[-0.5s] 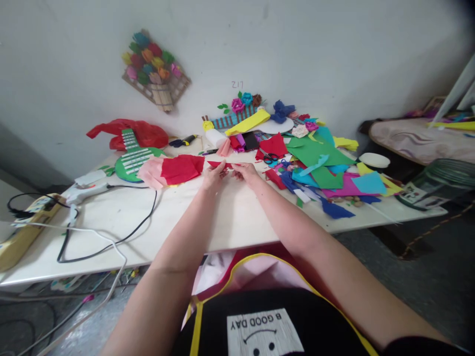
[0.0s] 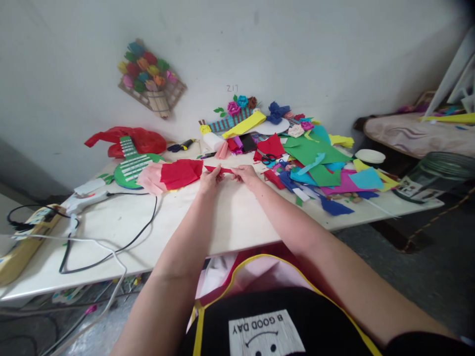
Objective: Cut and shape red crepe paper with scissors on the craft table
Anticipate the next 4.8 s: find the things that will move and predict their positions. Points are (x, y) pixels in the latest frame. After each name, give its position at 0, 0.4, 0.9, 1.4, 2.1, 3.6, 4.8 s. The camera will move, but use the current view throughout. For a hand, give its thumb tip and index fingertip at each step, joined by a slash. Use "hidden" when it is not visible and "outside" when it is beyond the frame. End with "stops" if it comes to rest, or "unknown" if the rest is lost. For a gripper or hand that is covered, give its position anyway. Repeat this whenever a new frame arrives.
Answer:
small rolled red crepe paper piece: (220, 170) (219, 168) (217, 170) (220, 162) hidden (233, 162) (233, 162)
red crepe paper sheet: (181, 173) (181, 173) (181, 173) (181, 173) (181, 172) (220, 171) (225, 173)
left hand: (222, 165)/(221, 170) (221, 164)/(218, 171) (219, 165)/(216, 173) (213, 167)/(213, 169) (199, 179)/(195, 175) (206, 164)/(202, 167) (218, 168)/(217, 167)
right hand: (230, 168)/(234, 175) (230, 170)/(232, 175) (231, 176)/(228, 172) (230, 177)/(225, 168) unknown

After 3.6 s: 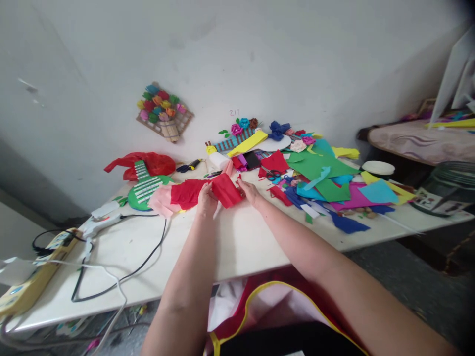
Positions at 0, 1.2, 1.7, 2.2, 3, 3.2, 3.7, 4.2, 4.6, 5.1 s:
red crepe paper sheet: (226, 190) (232, 191) (232, 195) (233, 194) (230, 197) (231, 197) (233, 200) stops
left hand: (213, 184)/(209, 187) (225, 187)/(224, 186) (220, 192)/(217, 189) (221, 192)/(217, 192) (200, 181)/(218, 186) (209, 182)/(221, 187) (227, 193)/(226, 191) (225, 194)/(225, 188) (224, 192)/(226, 187) (222, 190)/(225, 187)
right hand: (239, 180)/(234, 184) (239, 185)/(240, 183) (245, 188)/(241, 185) (245, 189)/(243, 186) (239, 187)/(241, 187) (239, 188)/(240, 188) stops

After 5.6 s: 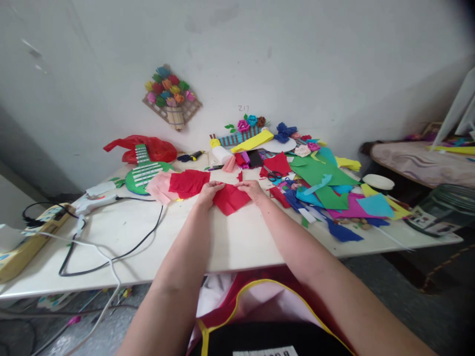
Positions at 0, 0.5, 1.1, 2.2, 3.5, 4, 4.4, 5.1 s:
red crepe paper sheet: (232, 199) (232, 198) (232, 199) (232, 202) (232, 203) (231, 200) (234, 195) (235, 186)
left hand: (226, 185)/(222, 185) (227, 185)/(224, 185) (226, 183)/(224, 187) (219, 176)/(226, 185) (229, 188)/(224, 192) (228, 186)/(223, 189) (228, 185)/(225, 188) (228, 179)/(225, 183)
right hand: (239, 187)/(235, 185) (238, 182)/(236, 186) (235, 188)/(237, 190) (236, 190)/(238, 191) (234, 191)/(237, 192) (238, 185)/(239, 189) (244, 177)/(240, 181) (237, 183)/(238, 180)

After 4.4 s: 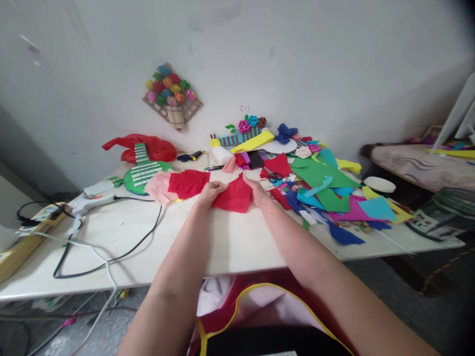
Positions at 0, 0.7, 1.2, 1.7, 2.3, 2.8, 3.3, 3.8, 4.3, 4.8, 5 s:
right hand: (244, 178)/(240, 182) (237, 184)/(238, 181) (237, 186)/(238, 183) (235, 194)/(235, 190) (238, 184)/(237, 185) (237, 184)/(234, 180) (238, 188)/(233, 183) (240, 189)/(233, 186) (240, 188)/(233, 187) (239, 187)/(235, 188) (237, 184)/(236, 187)

